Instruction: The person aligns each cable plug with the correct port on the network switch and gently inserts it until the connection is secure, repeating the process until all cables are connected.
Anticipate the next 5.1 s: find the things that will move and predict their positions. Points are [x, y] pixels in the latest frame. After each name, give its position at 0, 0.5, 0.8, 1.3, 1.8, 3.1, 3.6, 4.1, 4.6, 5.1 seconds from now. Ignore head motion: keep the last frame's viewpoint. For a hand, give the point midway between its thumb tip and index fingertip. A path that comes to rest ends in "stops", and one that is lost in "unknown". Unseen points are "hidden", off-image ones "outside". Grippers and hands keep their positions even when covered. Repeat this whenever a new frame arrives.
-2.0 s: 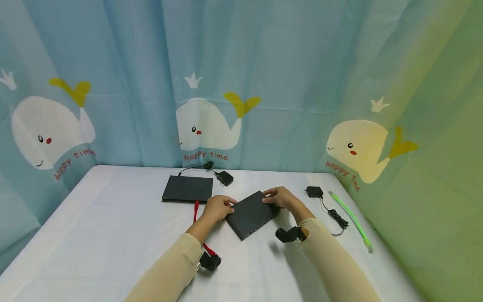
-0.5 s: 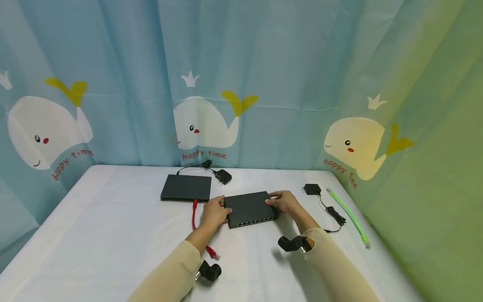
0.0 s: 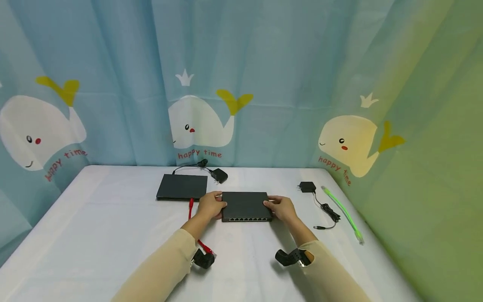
black network switch: [246, 206] [247, 204] [247, 198] [246, 195] stops
left hand: [234, 199] [235, 200] [235, 194] [235, 189] stops
right hand: [275, 201] [276, 202] [276, 197] [275, 193] [276, 193] [326, 228] [327, 228] [324, 225] [314, 221] [302, 218]

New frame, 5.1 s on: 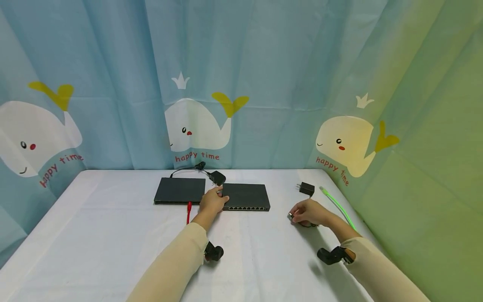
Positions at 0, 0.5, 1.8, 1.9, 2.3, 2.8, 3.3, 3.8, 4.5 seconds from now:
black power adapter with cord: [306, 189] [307, 193] [304, 199] stops
right hand: [300, 219] [290, 220] [277, 218] [276, 218] [276, 216] [276, 215] stops

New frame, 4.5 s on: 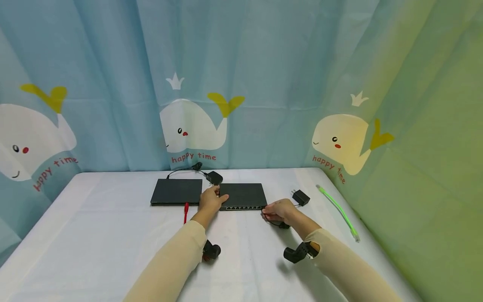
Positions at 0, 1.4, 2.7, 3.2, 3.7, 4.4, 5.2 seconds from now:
green ethernet cable: [340, 210] [337, 206] [346, 220] [341, 232] [340, 243] [333, 251] [306, 257]
right hand: [272, 211] [335, 187] [335, 204] [335, 213] [332, 223] [325, 230] [303, 237]

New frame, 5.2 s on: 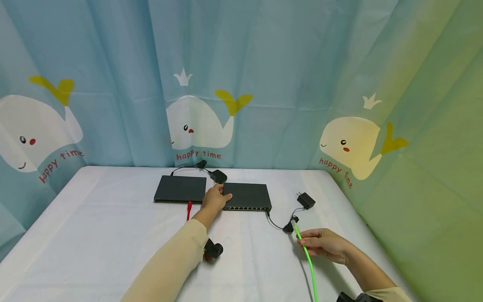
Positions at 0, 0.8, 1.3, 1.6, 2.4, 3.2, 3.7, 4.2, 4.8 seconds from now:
green ethernet cable: [310, 263] [280, 261] [268, 258] [261, 255] [258, 253] [257, 250] stops
right hand: [308, 241] [279, 239] [268, 233] [264, 231] [261, 227] [261, 225] [261, 224] [260, 223] [259, 220]

